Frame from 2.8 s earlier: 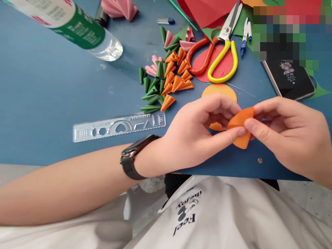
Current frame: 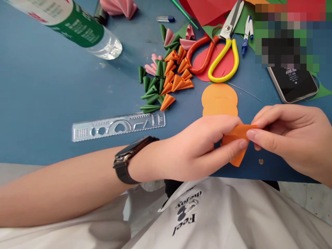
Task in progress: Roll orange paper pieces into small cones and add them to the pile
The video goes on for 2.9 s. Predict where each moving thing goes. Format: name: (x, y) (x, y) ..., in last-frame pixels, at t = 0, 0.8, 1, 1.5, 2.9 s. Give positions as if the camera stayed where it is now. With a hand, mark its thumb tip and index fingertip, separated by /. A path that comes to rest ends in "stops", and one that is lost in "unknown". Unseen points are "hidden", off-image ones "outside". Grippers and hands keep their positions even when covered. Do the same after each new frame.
orange paper piece: (239, 142) (236, 143) (235, 145) (234, 146) (239, 130)
left hand: (249, 151)/(238, 157) (245, 141)/(235, 155) (244, 141)/(231, 156) (244, 137)/(232, 156) (229, 118)/(232, 122)
right hand: (237, 140)/(255, 138) (245, 126)/(252, 134) (239, 133)/(252, 137) (261, 108)/(254, 133) (244, 113)/(238, 121)

